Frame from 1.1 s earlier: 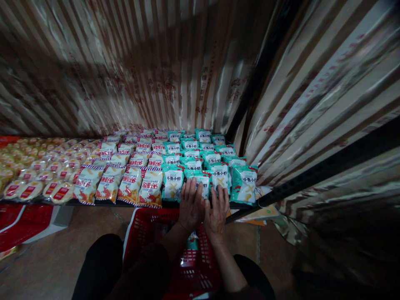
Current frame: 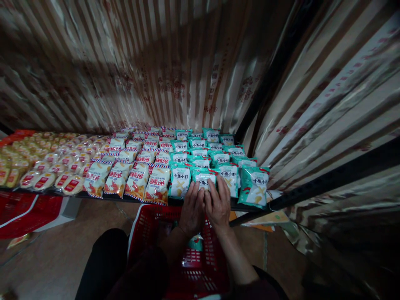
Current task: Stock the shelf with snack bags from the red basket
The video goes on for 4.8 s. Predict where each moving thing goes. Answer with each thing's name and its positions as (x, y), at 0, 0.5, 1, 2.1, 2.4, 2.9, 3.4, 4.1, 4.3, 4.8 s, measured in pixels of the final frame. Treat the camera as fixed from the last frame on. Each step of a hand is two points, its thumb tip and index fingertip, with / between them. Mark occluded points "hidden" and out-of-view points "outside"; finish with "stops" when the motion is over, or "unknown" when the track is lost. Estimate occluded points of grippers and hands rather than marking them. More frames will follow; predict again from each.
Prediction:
left hand: (204, 207)/(204, 191) (187, 194)/(188, 180) (188, 184)/(185, 171) (197, 189)/(199, 174) (197, 187)/(199, 174) (202, 194)/(206, 181) (207, 198)/(212, 185) (208, 194)/(211, 180) stops
right hand: (207, 193)/(209, 180) (195, 190)/(206, 175) (199, 188)/(207, 174) (198, 188)/(204, 175) (202, 195)/(209, 180) (218, 188)/(223, 176) (220, 188)/(219, 177) (214, 188)/(219, 174) stops

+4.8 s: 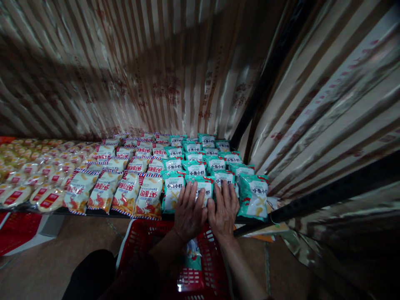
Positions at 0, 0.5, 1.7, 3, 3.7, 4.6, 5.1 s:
left hand: (204, 208)/(205, 192) (206, 208)/(206, 192) (184, 214)/(186, 199) (192, 221)/(195, 206) (192, 218)/(195, 203) (194, 210)/(196, 193) (195, 216)/(197, 199)
right hand: (210, 199)/(217, 184) (214, 200)/(217, 185) (197, 204)/(203, 190) (196, 207)/(203, 192) (199, 206)/(203, 191) (201, 207)/(203, 193) (204, 208)/(205, 194)

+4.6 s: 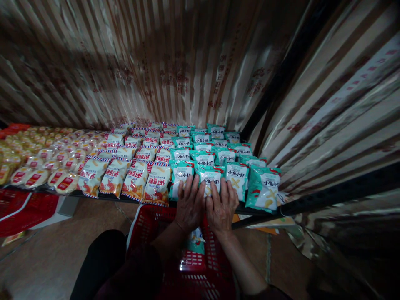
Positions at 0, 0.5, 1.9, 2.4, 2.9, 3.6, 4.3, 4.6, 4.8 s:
teal and white snack bag: (196, 241) (196, 241) (190, 235) (189, 235) (169, 236) (179, 243) (176, 241) (174, 239) (175, 236)
right hand: (209, 197)/(212, 183) (211, 198)/(214, 184) (175, 248)/(171, 251) (174, 240)/(170, 238) (174, 223)/(171, 226) (184, 233)/(184, 229) (180, 240)/(179, 229) (177, 250)/(178, 233) (178, 244)/(179, 231)

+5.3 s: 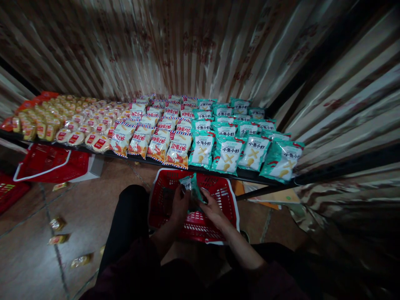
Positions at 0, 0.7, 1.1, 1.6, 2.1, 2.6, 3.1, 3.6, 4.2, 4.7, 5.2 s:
teal and white snack bag: (191, 192) (187, 195) (191, 198) (192, 197) (192, 197) (197, 199) (203, 203) (231, 199) (266, 177) (264, 165) (263, 162)
right hand: (194, 199)/(194, 187) (195, 198)/(192, 190) (199, 194)/(198, 186) (198, 195)/(198, 187) (199, 199)/(197, 189) (199, 195)/(196, 191) (203, 208)/(200, 197) (235, 207)/(226, 191) (267, 184)/(268, 173) (265, 173)/(272, 162) (265, 172)/(273, 162)

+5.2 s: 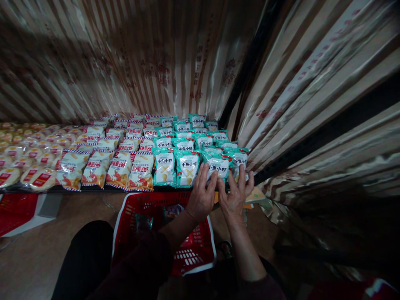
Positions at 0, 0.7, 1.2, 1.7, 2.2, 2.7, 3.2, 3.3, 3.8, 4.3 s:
left hand: (213, 188)/(218, 172) (215, 185)/(219, 169) (219, 185)/(220, 169) (217, 181)/(219, 167) (216, 179)/(217, 164) (215, 178)/(216, 162) (214, 177)/(214, 164) (214, 177)/(213, 164) (216, 180)/(218, 166) (218, 178)/(220, 166)
right hand: (220, 180)/(225, 169) (221, 179)/(232, 167) (236, 166)/(239, 152) (223, 165)/(233, 152) (221, 163)/(231, 150) (220, 162)/(230, 149) (223, 164)/(230, 151) (226, 164)/(232, 152) stops

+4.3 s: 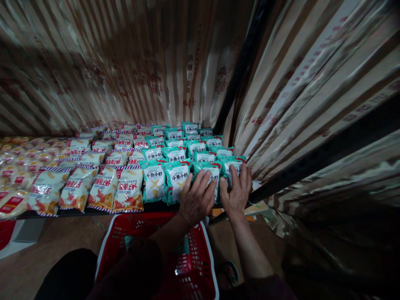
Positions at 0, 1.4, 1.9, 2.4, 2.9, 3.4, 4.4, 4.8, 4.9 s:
left hand: (213, 196)/(215, 181) (216, 199)/(218, 181) (212, 202)/(217, 184) (208, 204)/(213, 188) (208, 200)/(212, 184) (206, 202)/(211, 186) (205, 207)/(209, 191) (187, 231)/(196, 218) (178, 242)/(186, 229)
right hand: (223, 179)/(231, 166) (219, 182)/(225, 168) (217, 185)/(222, 171) (214, 185)/(220, 172) (215, 184)/(218, 170) (214, 184)/(217, 171) (214, 189)/(214, 176) (200, 202)/(199, 188) (189, 210)/(184, 198)

